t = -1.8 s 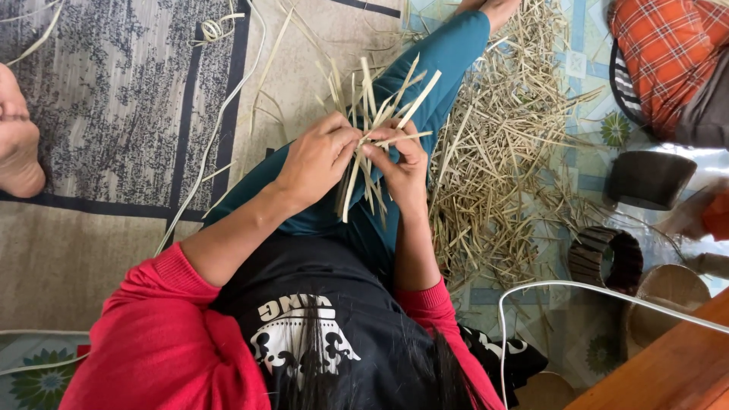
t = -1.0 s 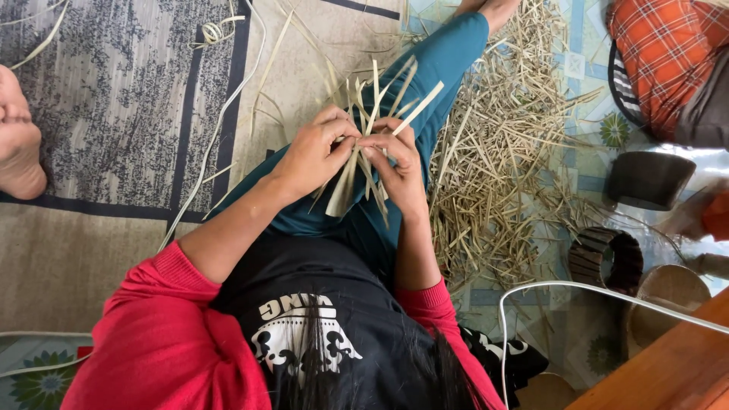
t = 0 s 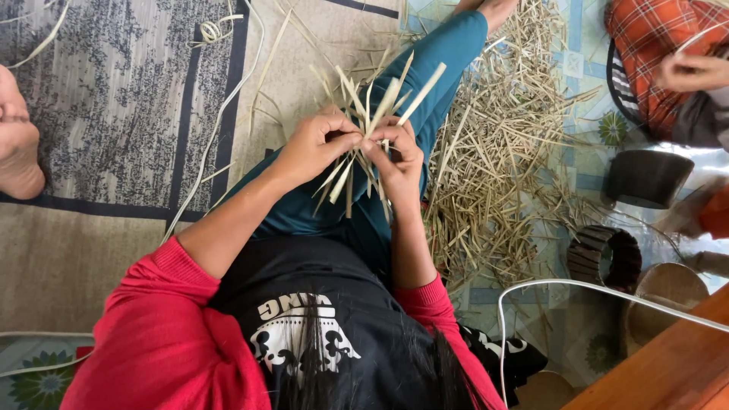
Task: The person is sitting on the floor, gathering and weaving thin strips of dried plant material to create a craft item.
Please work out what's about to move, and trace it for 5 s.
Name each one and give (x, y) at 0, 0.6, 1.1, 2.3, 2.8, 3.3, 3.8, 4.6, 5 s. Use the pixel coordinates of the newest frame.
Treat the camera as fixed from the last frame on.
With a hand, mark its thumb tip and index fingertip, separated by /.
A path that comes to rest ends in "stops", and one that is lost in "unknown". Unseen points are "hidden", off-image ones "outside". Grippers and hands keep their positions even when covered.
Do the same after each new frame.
small woven piece of dried plant strips: (364, 141) (367, 143) (368, 148) (369, 148) (367, 152) stops
left hand: (356, 141)/(361, 140) (362, 155)/(362, 142) (363, 158)/(364, 152) (363, 153)/(360, 149) (369, 159)/(363, 153) (365, 158)/(358, 158) (363, 159)/(358, 160) (371, 176)/(357, 170) (366, 155)/(359, 168)
right hand: (362, 142)/(367, 137) (365, 142)/(372, 138) (365, 153)/(372, 132) (372, 166)/(368, 156) (373, 154)/(377, 151) (374, 158)/(380, 152) (376, 157)/(375, 152) (365, 164)/(375, 160) (366, 157)/(369, 149)

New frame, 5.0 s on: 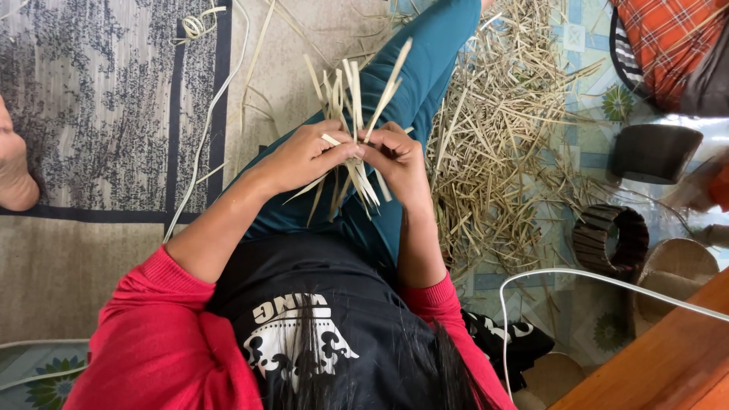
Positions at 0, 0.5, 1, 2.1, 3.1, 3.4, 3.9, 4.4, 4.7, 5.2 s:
left hand: (353, 147)/(347, 160) (348, 153)/(346, 155) (345, 143)/(347, 147) (347, 149)/(350, 151) (353, 157)/(354, 152) (349, 145)/(347, 144) (351, 153)/(349, 146) (348, 160)/(349, 154) (356, 167)/(350, 124) (363, 141)/(359, 121)
right hand: (354, 149)/(358, 141) (355, 144)/(361, 137) (348, 159)/(354, 143) (356, 157)/(349, 156) (354, 147)/(362, 142) (349, 161)/(355, 152) (359, 149)/(360, 143) (355, 152)/(363, 140) (352, 152)/(356, 147) (354, 151)/(359, 150)

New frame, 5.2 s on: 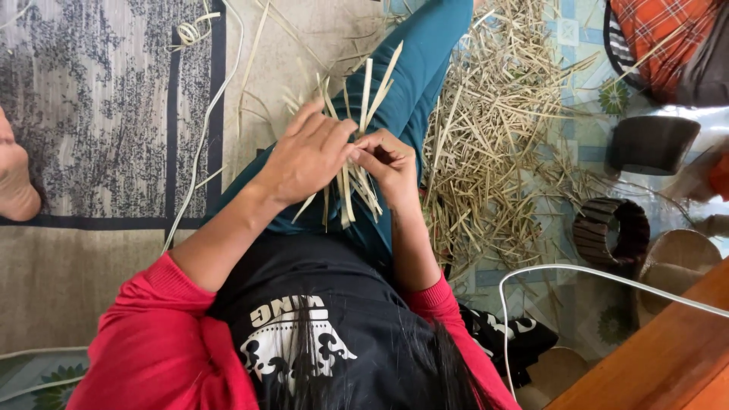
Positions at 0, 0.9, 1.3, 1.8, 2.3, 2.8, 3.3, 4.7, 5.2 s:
left hand: (355, 141)/(351, 121) (352, 153)/(343, 158) (355, 157)/(348, 158) (353, 160)/(348, 155) (354, 150)/(351, 155) (356, 155)/(347, 153) (354, 152)/(349, 152) (360, 159)/(346, 153) (351, 141)/(345, 151)
right hand: (347, 151)/(352, 150) (360, 167)/(355, 159) (369, 170)/(359, 163) (396, 152)/(387, 141) (367, 155)/(364, 151) (356, 163)/(361, 149) (359, 158)/(358, 143) (358, 154)/(363, 147) (352, 157)/(352, 150)

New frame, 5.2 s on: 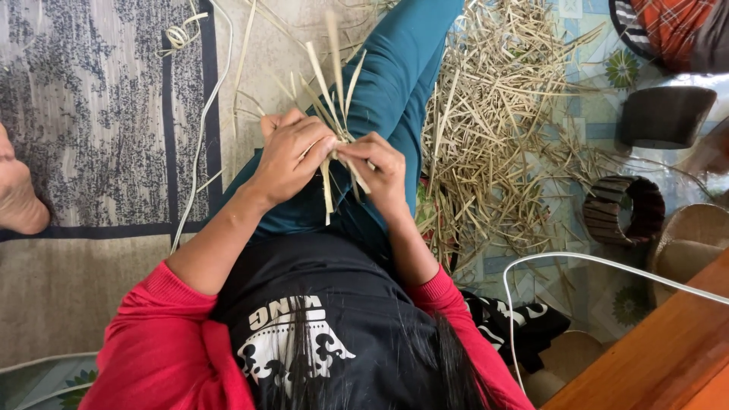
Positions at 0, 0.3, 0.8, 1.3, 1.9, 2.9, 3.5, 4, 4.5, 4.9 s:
small woven piece of dried plant strips: (339, 147) (340, 146) (351, 144) (358, 123) (376, 112) (345, 121) (339, 131) stops
left hand: (336, 139)/(331, 150) (341, 142)/(331, 147) (359, 143)/(353, 140) (323, 102)/(310, 55) (373, 153)/(300, 63) (330, 121)/(334, 113) (331, 129)/(325, 126) (335, 133)/(329, 127) (316, 117)/(325, 125) (327, 133)/(329, 123)
right hand: (340, 155)/(339, 148) (365, 142)/(370, 116) (323, 181)/(342, 141) (350, 144)/(354, 112) (357, 128)/(409, 78) (336, 147)/(369, 103) (320, 184)/(357, 124) (356, 128)/(362, 112) (351, 132)/(349, 127) (355, 132)/(346, 131)

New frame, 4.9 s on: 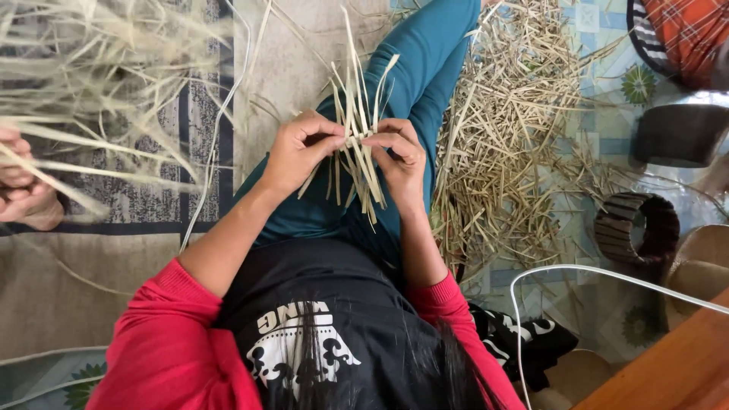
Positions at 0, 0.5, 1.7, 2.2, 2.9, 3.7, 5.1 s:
left hand: (342, 140)/(343, 131) (353, 147)/(344, 131) (353, 147)/(345, 118) (354, 154)/(347, 127) (358, 163)/(346, 131) (334, 144)/(329, 106) (330, 143)/(341, 145)
right hand: (370, 141)/(361, 139) (365, 145)/(362, 142) (362, 148)/(357, 141) (362, 145)/(362, 145) (355, 151)/(355, 146) (352, 150)/(359, 139) (353, 145)/(359, 136)

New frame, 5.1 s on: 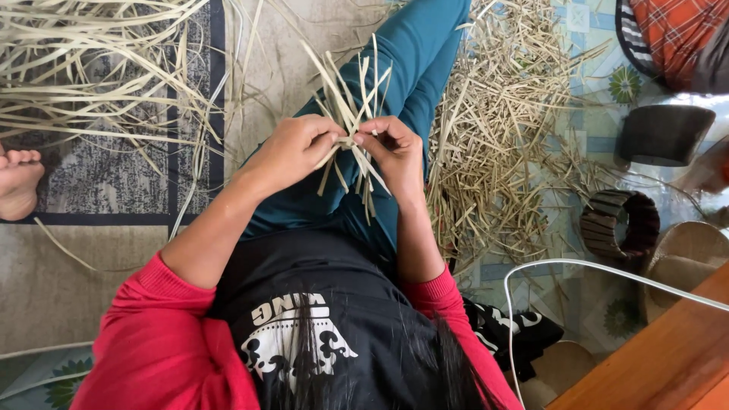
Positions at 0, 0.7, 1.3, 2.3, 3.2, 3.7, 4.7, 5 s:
small woven piece of dried plant strips: (347, 140) (364, 127) (368, 127) (372, 135) (372, 133) (370, 132) stops
left hand: (329, 136)/(340, 138) (353, 131)/(355, 131) (359, 127)/(359, 134) (360, 130)/(362, 131) (363, 133)/(361, 128) (364, 135)/(365, 130) (366, 132)/(370, 130) (365, 131)/(363, 133)
right hand: (351, 139)/(358, 129) (375, 124)/(373, 117) (371, 114)/(375, 108) (357, 151)/(354, 152) (359, 153)/(354, 153) (378, 134)/(370, 130) (378, 116)/(382, 125) (375, 112)/(379, 118)

